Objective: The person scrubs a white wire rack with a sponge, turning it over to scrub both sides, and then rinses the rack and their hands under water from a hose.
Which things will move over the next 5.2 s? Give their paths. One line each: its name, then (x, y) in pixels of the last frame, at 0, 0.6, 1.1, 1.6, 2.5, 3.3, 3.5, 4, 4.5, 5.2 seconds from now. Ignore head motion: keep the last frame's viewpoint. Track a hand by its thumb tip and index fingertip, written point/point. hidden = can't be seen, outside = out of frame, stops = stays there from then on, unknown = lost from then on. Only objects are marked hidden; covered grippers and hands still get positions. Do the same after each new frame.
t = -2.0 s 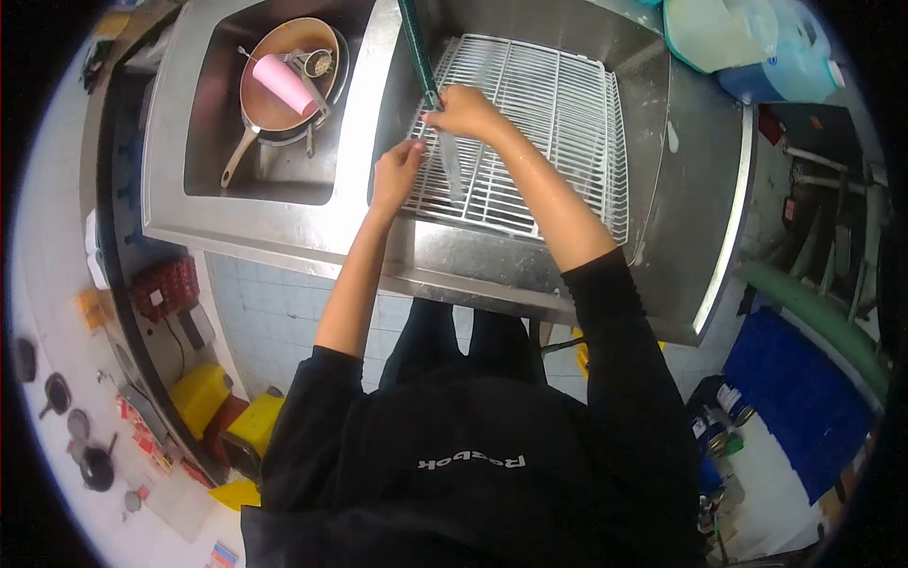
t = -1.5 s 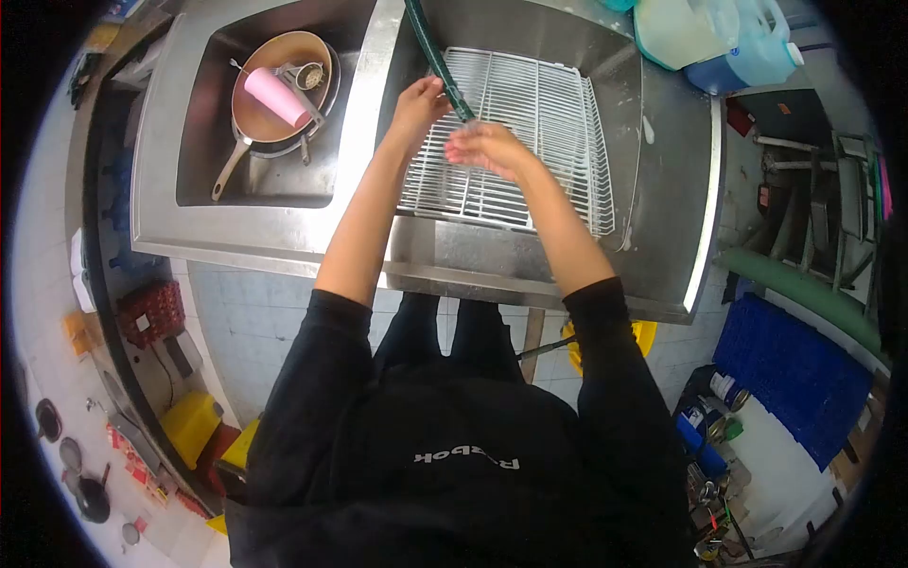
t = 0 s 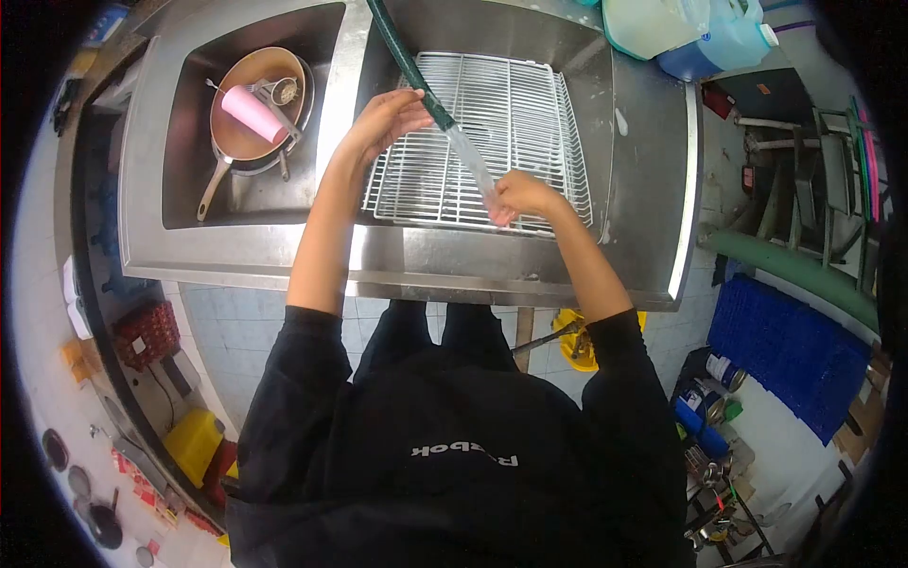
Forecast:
green hose: (396, 45) (355, 48) (414, 32) (411, 30) (428, 17) (418, 27) (418, 22) (411, 31) stops
left hand: (418, 92)/(425, 100) (369, 117)/(356, 115) (460, 81)/(461, 89) (462, 92)/(461, 101) (510, 67)/(516, 75) (488, 73)/(491, 81) (486, 63)/(483, 73) (380, 72)/(356, 42) (374, 68)/(358, 39) (371, 70)/(355, 42)
right hand: (493, 202)/(490, 208) (431, 168)/(425, 175) (513, 142)/(504, 151) (519, 154)/(493, 147) (531, 76)/(525, 74) (501, 87)/(496, 82) (498, 82)/(495, 76) (487, 98)/(484, 88) (487, 120)/(480, 101) (476, 115)/(469, 91)

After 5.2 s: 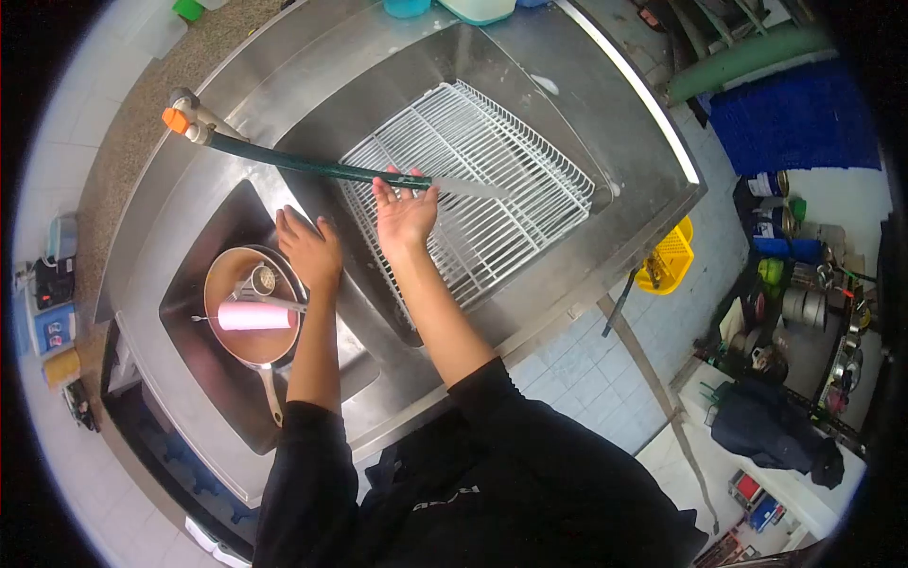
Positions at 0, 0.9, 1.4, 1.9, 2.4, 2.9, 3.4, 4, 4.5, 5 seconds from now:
green hose: (318, 166) (321, 171) (322, 175) (314, 193) (319, 181) (322, 172) (317, 158) (301, 151) (308, 149) (301, 169)
right hand: (436, 186)/(412, 171) (436, 191)/(419, 178) (439, 196)/(421, 182) (419, 238)/(403, 220) (428, 209)/(410, 195) (435, 189)/(415, 177) (423, 155)/(405, 152) (391, 122)/(377, 122) (390, 115)/(377, 115) (377, 149)/(368, 149)

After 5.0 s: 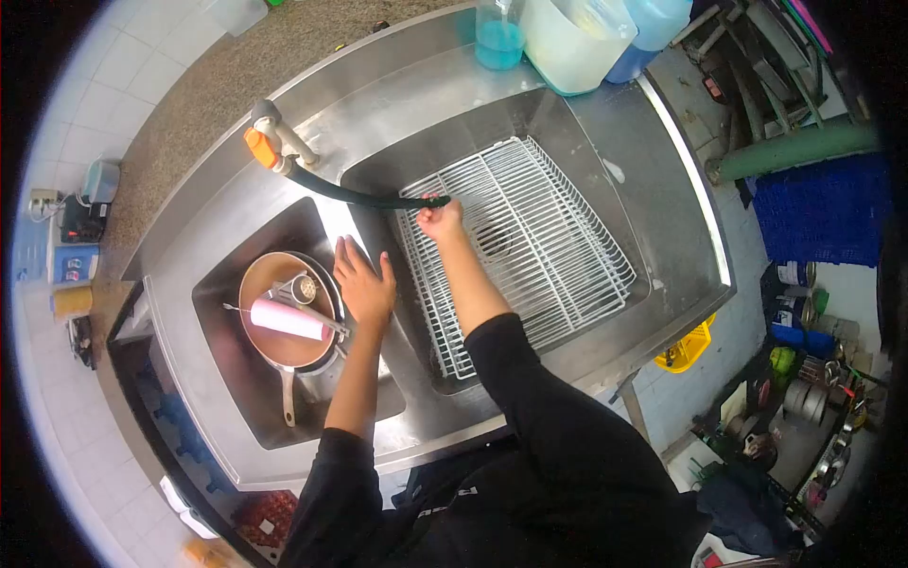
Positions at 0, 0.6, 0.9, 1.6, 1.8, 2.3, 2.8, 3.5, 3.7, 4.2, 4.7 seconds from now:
green hose: (366, 199) (365, 194) (362, 197) (386, 198) (391, 188) (370, 219) (352, 232) (356, 231) (355, 209) (356, 196) (338, 195)
right hand: (443, 196)/(435, 195) (447, 179)/(437, 179) (442, 184)/(427, 187) (501, 193)/(485, 198) (532, 193)/(517, 194) (491, 228)/(489, 218) (416, 309)/(416, 290) (424, 311)/(427, 293) (407, 275)/(407, 258) (398, 232)/(389, 214) (392, 218)/(384, 202)

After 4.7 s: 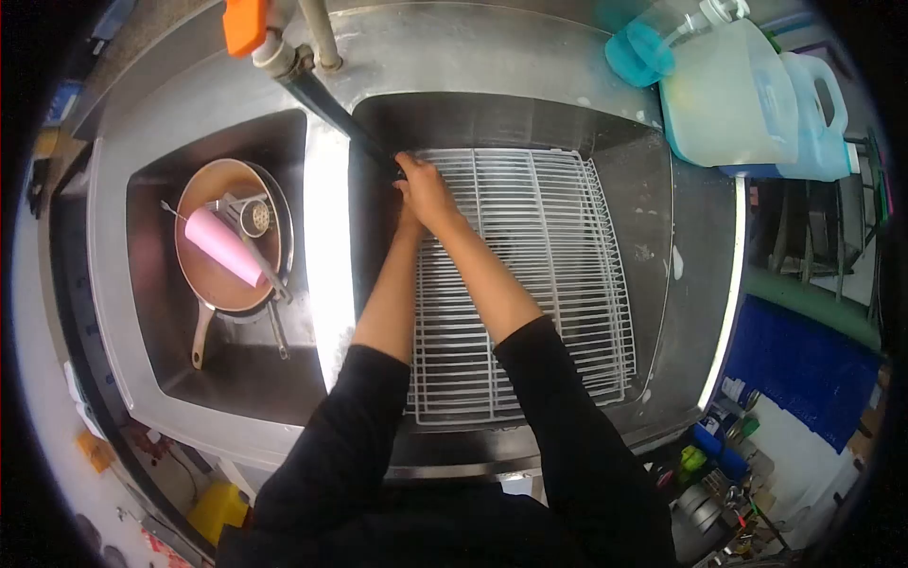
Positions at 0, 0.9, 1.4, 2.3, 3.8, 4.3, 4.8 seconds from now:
green hose: (345, 122) (340, 120) (348, 113) (351, 112) (402, 103) (397, 156) (383, 191)
left hand: (435, 194)/(421, 178) (450, 178)/(435, 162) unknown
right hand: (399, 182)/(399, 158) (414, 168)/(409, 147) (433, 146)/(425, 132) (448, 142)/(438, 123) (535, 132)/(510, 119) (500, 227)/(486, 223) (501, 288)/(488, 285)

